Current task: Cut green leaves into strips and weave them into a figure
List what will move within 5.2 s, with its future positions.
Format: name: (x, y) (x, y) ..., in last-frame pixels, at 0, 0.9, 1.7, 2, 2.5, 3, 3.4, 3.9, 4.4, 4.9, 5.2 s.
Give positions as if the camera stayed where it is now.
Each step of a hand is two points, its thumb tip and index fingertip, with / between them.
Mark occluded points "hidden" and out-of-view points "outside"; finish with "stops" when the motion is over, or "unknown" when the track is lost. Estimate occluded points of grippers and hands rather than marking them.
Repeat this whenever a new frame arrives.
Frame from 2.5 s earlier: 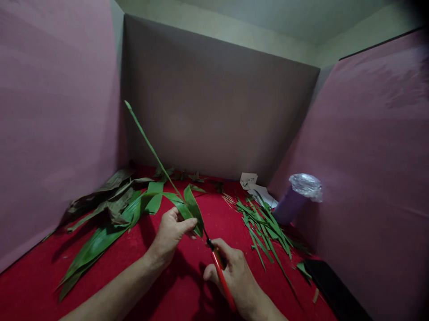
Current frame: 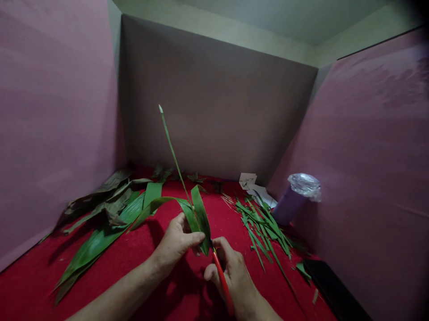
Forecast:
long green leaf: (198, 219) (200, 224) (203, 227) (200, 227) (190, 228) (189, 225) (189, 225) (190, 227) (191, 228) stops
left hand: (209, 234)/(201, 225) (211, 241)/(205, 225) (214, 246)/(208, 229) (207, 224)/(206, 223) (195, 217)/(190, 209) (199, 219)/(194, 208) (200, 220)/(195, 210) (200, 222)/(197, 211) (201, 226)/(198, 216) (205, 229)/(201, 222) (207, 233)/(204, 226)
right hand: (204, 267)/(206, 254) (205, 258)/(207, 255) (210, 257)/(209, 253) (207, 260)/(209, 254) (200, 268)/(205, 260) (199, 272)/(205, 260) (203, 269)/(205, 263) (200, 271)/(205, 259) (203, 273)/(204, 257) (205, 265)/(206, 261) (202, 270)/(205, 257)

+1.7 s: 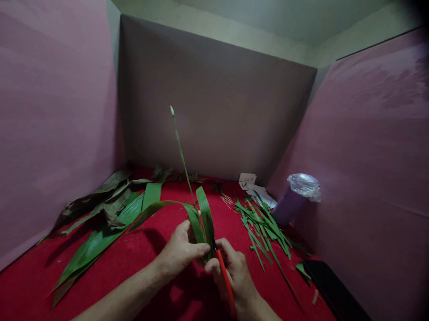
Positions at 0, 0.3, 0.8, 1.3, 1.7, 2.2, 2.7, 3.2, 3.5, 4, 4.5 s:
long green leaf: (202, 227) (200, 228) (190, 229) (188, 225) (189, 226) (190, 228) (191, 229) (192, 231) (193, 231) (191, 230) (183, 221)
left hand: (213, 246)/(207, 230) (207, 224)/(206, 223) (194, 217)/(190, 209) (198, 220)/(193, 209) (200, 220)/(194, 210) (200, 223)/(197, 212) (201, 227)/(198, 216) (204, 229)/(201, 223) (206, 234)/(204, 227) (207, 229)/(204, 222) (197, 220)/(196, 213)
right hand: (209, 257)/(209, 254) (206, 261)/(209, 255) (200, 269)/(205, 261) (199, 273)/(205, 261) (203, 270)/(205, 264) (199, 272)/(205, 260) (203, 274)/(204, 258) (204, 266)/(205, 262) (201, 271)/(205, 258) (203, 267)/(205, 260) (201, 273)/(204, 262)

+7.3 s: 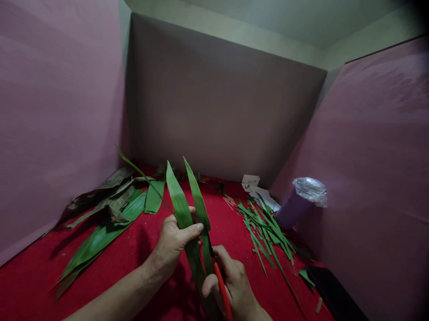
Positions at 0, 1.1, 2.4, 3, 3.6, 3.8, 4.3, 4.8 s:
left hand: (204, 223)/(198, 213) (203, 217)/(200, 215) (210, 229)/(204, 222) (202, 218)/(200, 219) (203, 223)/(200, 225) (203, 224)/(201, 223) (209, 231)/(202, 219) (206, 223)/(203, 213)

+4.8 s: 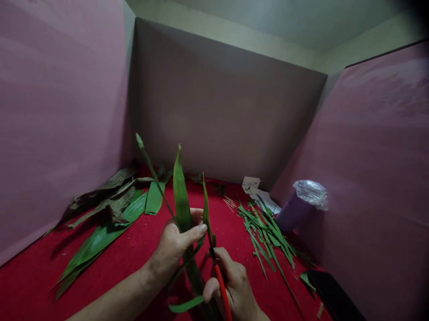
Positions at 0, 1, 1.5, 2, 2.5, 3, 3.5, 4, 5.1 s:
left hand: (206, 224)/(203, 214) (204, 218)/(198, 218) (205, 220)/(199, 221) (205, 221)/(200, 224) (208, 224)/(201, 227) (211, 229)/(204, 231) (213, 233)/(206, 234) (208, 225)/(203, 230) (209, 233)/(205, 233)

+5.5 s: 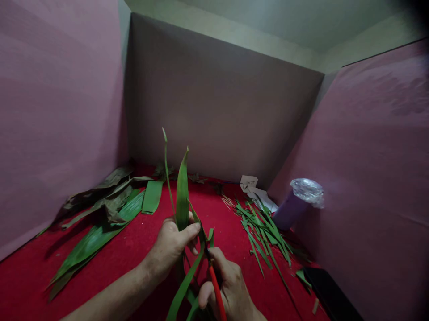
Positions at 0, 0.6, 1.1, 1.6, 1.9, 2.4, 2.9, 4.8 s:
long green leaf: (182, 225) (182, 221) (181, 220) (182, 221) (183, 221) (184, 223) (183, 221) (213, 247)
red and yellow handled scissors: (212, 271) (213, 270) (211, 269) (210, 269) (211, 269) (212, 269) (218, 258) (239, 243)
left hand: (203, 223)/(198, 228) (206, 223)/(198, 228) (204, 222)/(196, 227) (203, 226)/(196, 230) (204, 228)/(197, 231) (205, 230)/(198, 231) (203, 226)/(198, 231) (175, 202)/(171, 200)
right hand: (195, 281)/(202, 266) (194, 278)/(202, 264) (197, 274)/(203, 266) (191, 288)/(204, 265) (195, 275)/(204, 265) (203, 271)/(204, 260) (206, 261)/(209, 248) (210, 245)/(213, 248)

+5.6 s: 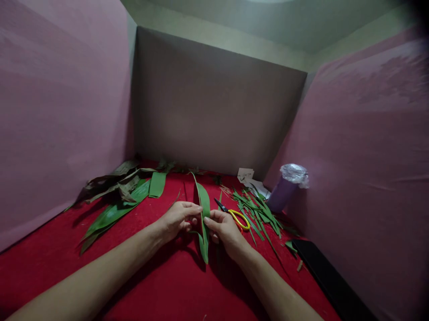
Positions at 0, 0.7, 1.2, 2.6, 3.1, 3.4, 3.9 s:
long green leaf: (204, 217) (207, 217) (207, 218) (212, 219) (229, 211) (235, 208) (226, 209)
left hand: (205, 208)/(203, 215) (203, 207)/(204, 212) (206, 210)/(202, 215) (183, 187)/(184, 188) unknown
right hand: (203, 218)/(205, 222) (206, 213)/(209, 217) (205, 214)/(208, 216) (212, 216)/(216, 219) (230, 208)/(234, 212) (235, 205)/(238, 210) (227, 207)/(225, 204)

